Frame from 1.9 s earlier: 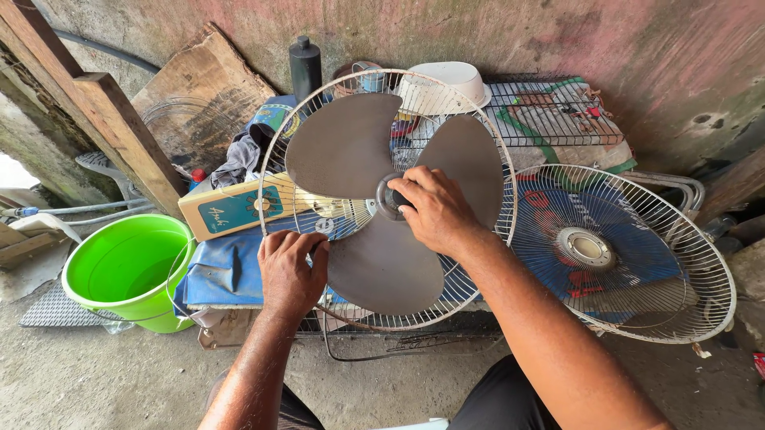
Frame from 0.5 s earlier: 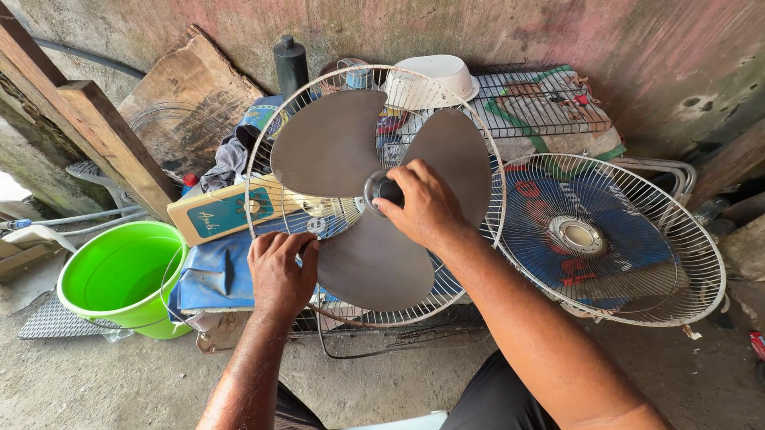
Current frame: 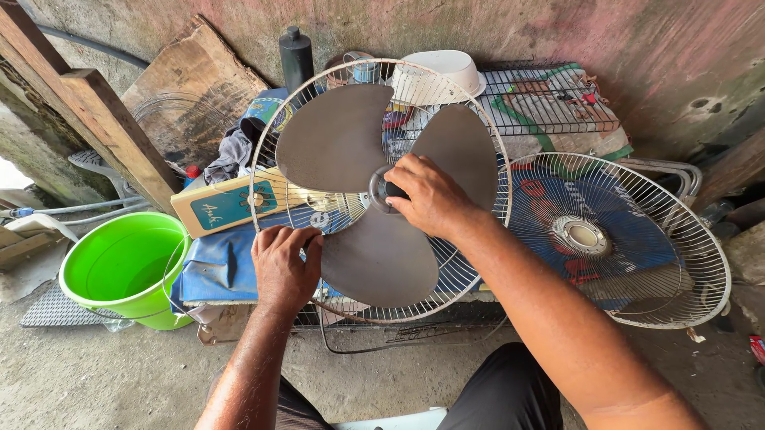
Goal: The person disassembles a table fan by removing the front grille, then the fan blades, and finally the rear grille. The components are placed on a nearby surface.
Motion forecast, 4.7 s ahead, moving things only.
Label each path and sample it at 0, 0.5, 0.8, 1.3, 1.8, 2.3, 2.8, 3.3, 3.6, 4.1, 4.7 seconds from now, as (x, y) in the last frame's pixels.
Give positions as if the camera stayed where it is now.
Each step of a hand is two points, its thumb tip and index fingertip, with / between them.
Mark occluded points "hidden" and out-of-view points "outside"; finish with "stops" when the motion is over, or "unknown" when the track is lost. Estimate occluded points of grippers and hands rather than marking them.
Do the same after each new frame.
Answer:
right hand: (390, 202)/(388, 179) (379, 194)/(404, 165) (376, 193)/(395, 175) (395, 206)/(388, 186) (381, 192)/(399, 171) (410, 175)/(430, 188) (383, 194)/(410, 186) (402, 203)/(375, 189) (385, 202)/(399, 179) (407, 209)/(386, 175) (392, 178)/(415, 180)

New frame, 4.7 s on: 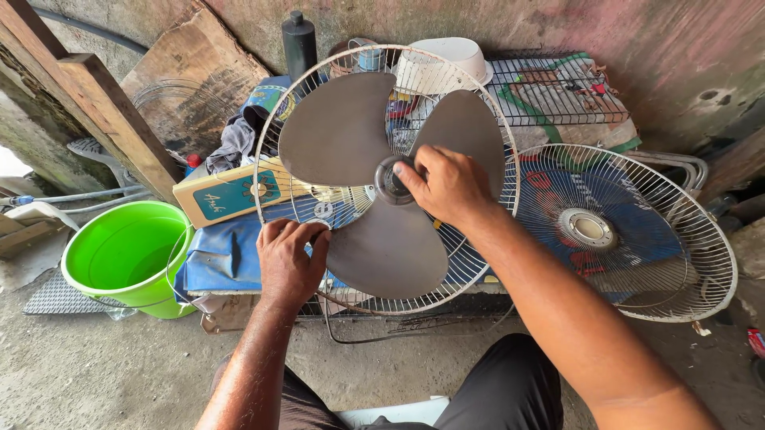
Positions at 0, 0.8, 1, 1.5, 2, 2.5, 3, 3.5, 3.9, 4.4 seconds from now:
right hand: (398, 169)/(422, 171) (408, 188)/(399, 157) (412, 194)/(409, 170) (403, 201)/(398, 164) (403, 202)/(392, 162) (392, 192)/(418, 173) (403, 193)/(388, 169) (397, 200)/(403, 153) (393, 191)/(406, 166) (408, 202)/(388, 168)

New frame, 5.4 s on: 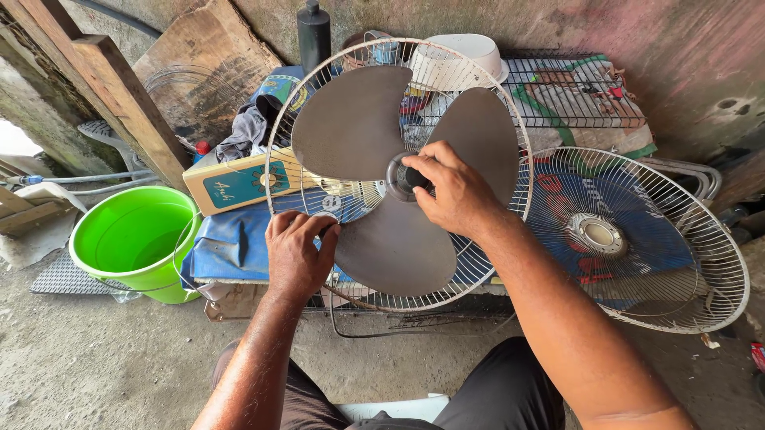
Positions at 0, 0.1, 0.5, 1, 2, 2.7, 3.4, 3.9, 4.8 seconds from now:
right hand: (418, 189)/(407, 159) (415, 190)/(412, 160) (405, 180)/(429, 166) (418, 189)/(401, 165) (404, 187)/(422, 165) (419, 193)/(405, 161) (409, 197)/(413, 151) (407, 194)/(415, 159) (407, 198)/(425, 160)

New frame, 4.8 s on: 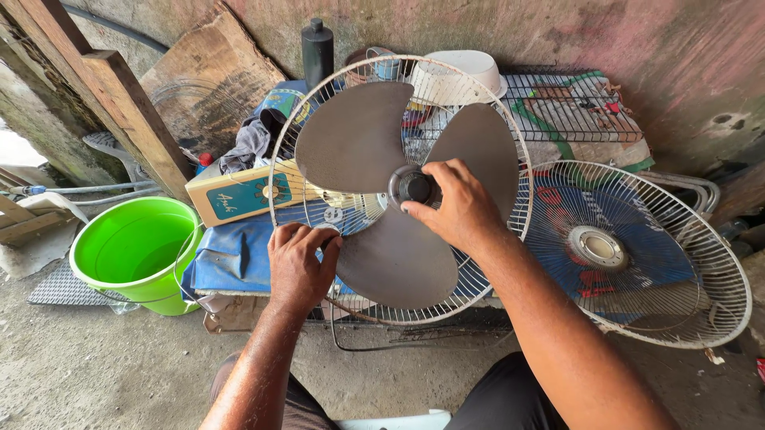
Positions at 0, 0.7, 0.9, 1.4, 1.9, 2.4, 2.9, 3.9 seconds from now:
black blade retaining cap: (417, 188) (414, 185) (413, 184) (465, 201) (476, 228) (451, 238) (402, 242) (262, 241)
left hand: (337, 241)/(335, 236) (337, 241)/(335, 235) (336, 240)/(334, 236) (337, 240)/(335, 234) (336, 243)/(331, 226) (409, 267)/(395, 224) (409, 267)/(396, 209) (278, 252)/(248, 223)
right hand: (410, 209)/(427, 172) (404, 204)/(423, 175) (402, 199)/(419, 169) (486, 201)/(464, 197) (498, 231)/(467, 220) (473, 241)/(450, 231) (424, 248)/(405, 233) (407, 217)/(418, 177)

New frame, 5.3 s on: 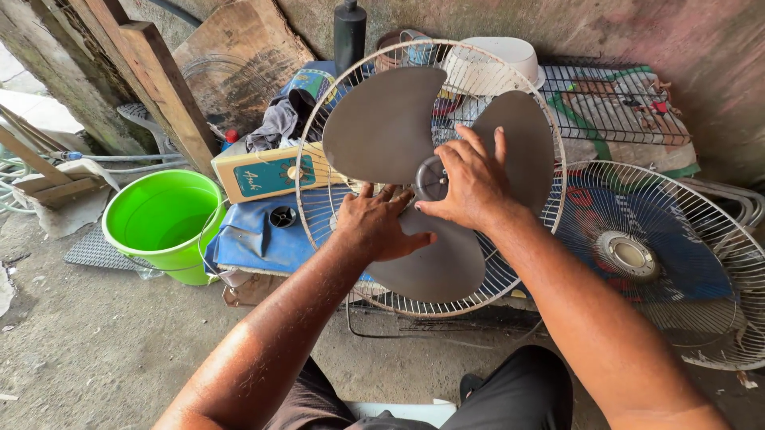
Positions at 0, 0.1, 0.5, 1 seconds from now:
left hand: (433, 245)/(408, 191) (434, 245)/(407, 191) (433, 243)/(407, 192) (432, 191)/(413, 202)
right hand: (423, 212)/(442, 152) (422, 211)/(440, 152) (425, 213)/(439, 149) (480, 216)/(465, 218)

